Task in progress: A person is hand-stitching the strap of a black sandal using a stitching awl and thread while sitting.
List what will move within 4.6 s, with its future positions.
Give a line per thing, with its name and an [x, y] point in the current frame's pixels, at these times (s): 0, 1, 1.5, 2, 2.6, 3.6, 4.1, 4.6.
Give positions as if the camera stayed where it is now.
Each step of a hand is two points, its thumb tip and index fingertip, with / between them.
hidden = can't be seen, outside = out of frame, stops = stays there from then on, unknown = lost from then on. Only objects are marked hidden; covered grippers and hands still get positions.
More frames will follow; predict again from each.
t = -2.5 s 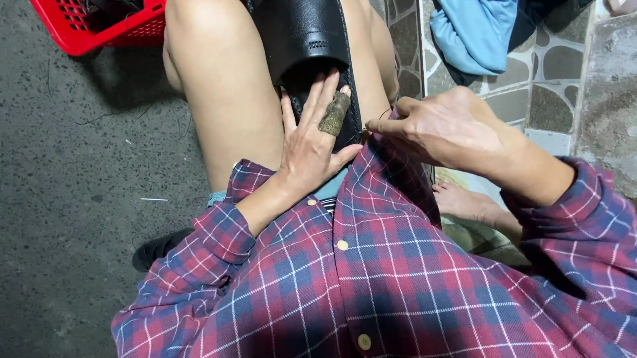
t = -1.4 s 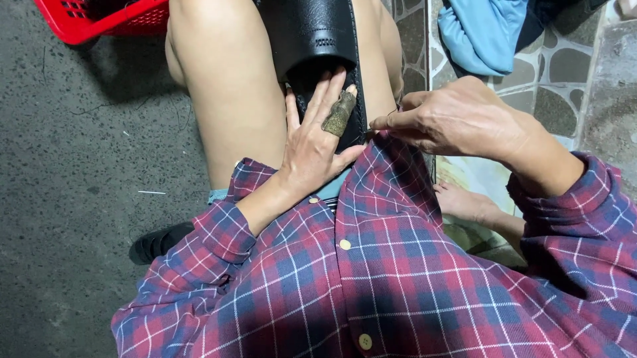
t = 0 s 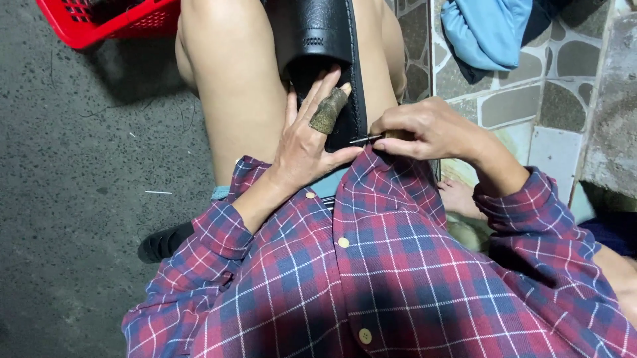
wooden-handled stitching awl: [392, 134] [391, 130] [395, 129] [393, 137] [395, 148] [398, 151] [378, 152] [400, 154]
dark stitching thread: hidden [373, 133] [376, 129] [386, 123] [384, 130] [381, 124] [378, 132] [374, 135]
left hand: [363, 152]/[349, 87] [365, 152]/[350, 86] [365, 153]/[351, 85] [365, 154]/[350, 85] [363, 156]/[354, 91] [362, 153]/[366, 96] [361, 156]/[363, 94] [355, 144]/[354, 138]
right hand: [376, 144]/[378, 139] [393, 137]/[389, 127] [394, 140]/[388, 135] [387, 146]/[379, 136] [395, 161]/[389, 148] [396, 162]/[394, 146] [377, 161]/[374, 147] [392, 160]/[388, 147]

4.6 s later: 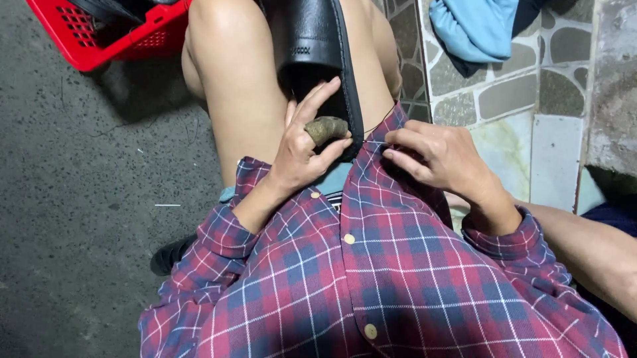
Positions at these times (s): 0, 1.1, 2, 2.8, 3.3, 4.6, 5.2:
black leather sandal: [316, 62] [320, 63] [316, 66] [319, 63] [317, 69] [299, 66] [303, 66]
wooden-handled stitching awl: [396, 147] [375, 153] [381, 136] [385, 122] [387, 114] [334, 145] [333, 145]
dark stitching thread: [369, 130] [354, 144] [339, 142] [363, 160] [360, 141] [219, 148] [219, 148]
left hand: [351, 140]/[350, 135] [359, 134]/[356, 131] [334, 140]/[348, 115] [357, 160]/[353, 103] [257, 158]/[279, 168] [322, 148]/[294, 123] [324, 154]/[295, 130]
right hand: [389, 154]/[384, 142] [360, 165]/[358, 164] [378, 141]/[379, 136] [489, 187]/[495, 175] [361, 125]/[368, 107] [344, 152]/[318, 135] [345, 155]/[317, 141]

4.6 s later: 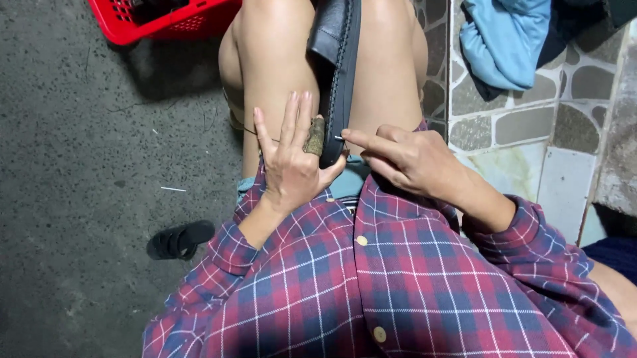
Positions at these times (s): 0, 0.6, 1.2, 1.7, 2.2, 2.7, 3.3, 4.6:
black leather sandal: [336, 66] [340, 66] [343, 67] [347, 70] [346, 71] [344, 71] [348, 74] [348, 74]
wooden-handled stitching awl: [362, 145] [362, 146] [372, 145] [389, 138] [388, 133] [375, 149] [367, 147] [382, 147]
dark stitching thread: [247, 129] [247, 129] [247, 129] [247, 129] [247, 129] [247, 129] [263, 135] [258, 147]
left hand: [347, 148]/[323, 119] [347, 154]/[323, 127] [357, 159]/[335, 110] [362, 162]/[351, 103] [363, 162]/[350, 103] [356, 170]/[345, 111] [321, 175]/[308, 180] [337, 149]/[342, 117]
right hand: [370, 154]/[348, 133] [371, 156]/[346, 139] [389, 155]/[357, 140] [399, 154]/[371, 144] [394, 148]/[361, 140] [380, 157]/[351, 147] [368, 156]/[354, 149] [388, 161]/[388, 161]

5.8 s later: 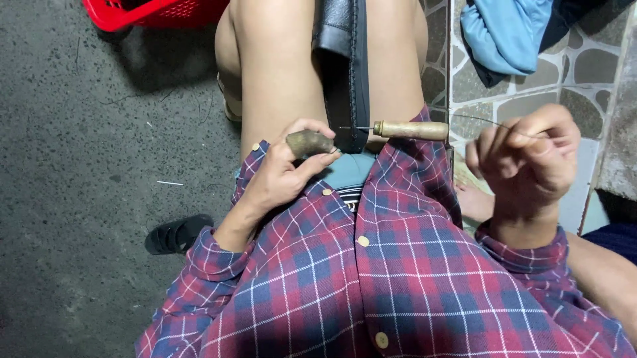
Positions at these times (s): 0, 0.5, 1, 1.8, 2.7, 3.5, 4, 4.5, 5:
wooden-handled stitching awl: [400, 129] [400, 129] [400, 129] [400, 129] [385, 132] [387, 130] [388, 126] [431, 111] [435, 128]
dark stitching thread: [478, 118] [405, 154] [464, 122] [433, 150] [254, 125] [255, 127] [254, 120] [374, 122] [384, 120]
left hand: [334, 154]/[333, 153] [395, 76]/[397, 73] [411, 16]/[398, 37] [375, 67]/[382, 67] [335, 129]/[332, 135] [347, 129]/[349, 120] [338, 148]/[341, 126] [361, 124]/[349, 113] [356, 120]/[348, 109]
right hand: [516, 145]/[504, 148] [419, 173]/[413, 162] [450, 142]/[445, 146] [470, 173]/[450, 176] [384, 138]/[377, 131] [381, 139]/[369, 132] [384, 139]/[368, 128] [425, 136]/[389, 111] [442, 137]/[417, 118]

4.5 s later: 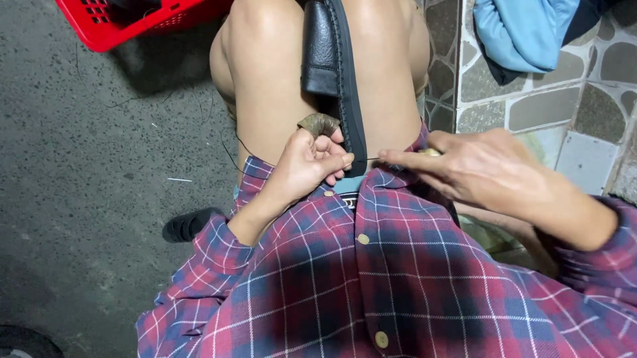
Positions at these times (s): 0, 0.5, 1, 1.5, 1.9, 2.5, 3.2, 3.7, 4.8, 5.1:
black leather sandal: [336, 84] [336, 84] [336, 84] [336, 84] [336, 84] [336, 84] [336, 84] [331, 83] [323, 85] [322, 79]
wooden-handled stitching awl: [422, 154] [425, 172] [400, 170] [404, 115] [412, 148] [533, 138] [399, 155] [378, 176] [356, 157] [359, 160]
dark stitching thread: [364, 159] [375, 158] [373, 165] [363, 148] [377, 156] [258, 145] [263, 129] [253, 132] [262, 159] [261, 151]
left hand: [353, 156]/[342, 144] [348, 152]/[340, 140] [341, 158]/[341, 143] [346, 163]/[319, 176] [349, 164]/[346, 153] [334, 184]/[312, 187] [358, 145]/[339, 147] [335, 148]/[337, 139] [326, 202]/[294, 178] [326, 180]/[292, 187]
right hand: [417, 173]/[380, 149] [433, 180]/[408, 159] [393, 172]/[393, 159] [392, 116]/[381, 130] [402, 150]/[398, 139] [490, 124]/[509, 93] [365, 158]/[367, 144] [353, 184]/[346, 166] [330, 171]/[328, 149] [337, 168]/[330, 135]

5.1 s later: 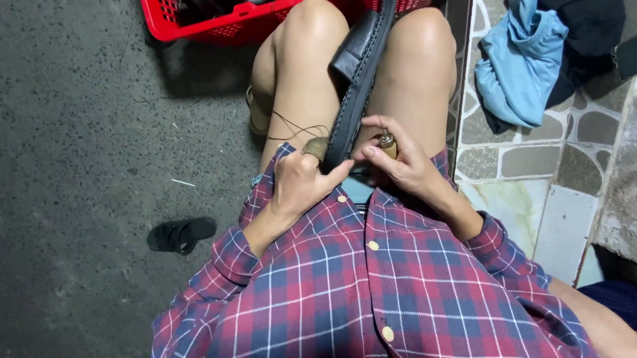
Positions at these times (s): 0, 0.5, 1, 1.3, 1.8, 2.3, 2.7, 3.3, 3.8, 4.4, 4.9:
black leather sandal: [358, 82] [355, 77] [353, 74] [352, 74] [359, 79] [359, 79] [360, 79] [358, 78] [360, 77] [368, 87] [365, 94]
wooden-handled stitching awl: [387, 143] [366, 152] [358, 147] [357, 147] [362, 145] [352, 141] [352, 140] [349, 137] [347, 134] [369, 155] [372, 165]
dark stitching thread: [299, 127] [291, 122] [286, 119] [285, 118] [288, 122] [286, 123] [287, 123] [284, 122] [286, 122] [268, 116] [316, 161]
left hand: [352, 162]/[318, 166] [332, 153]/[306, 166] [325, 155]/[303, 168] [327, 154]/[302, 168] [340, 154]/[305, 170] [338, 156]/[305, 168] [337, 157]/[305, 169] [335, 152]/[304, 167] [341, 152]/[308, 169] [313, 145]/[305, 131] [300, 162]/[299, 157]
right hand: [365, 150]/[362, 122] [364, 159]/[345, 134] [354, 155]/[334, 133] [357, 156]/[336, 133] [360, 156]/[340, 138] [341, 151]/[327, 135] [339, 148]/[331, 136] [335, 148]/[329, 134] [334, 143]/[331, 128] [356, 162]/[356, 150] [355, 171]/[356, 161]

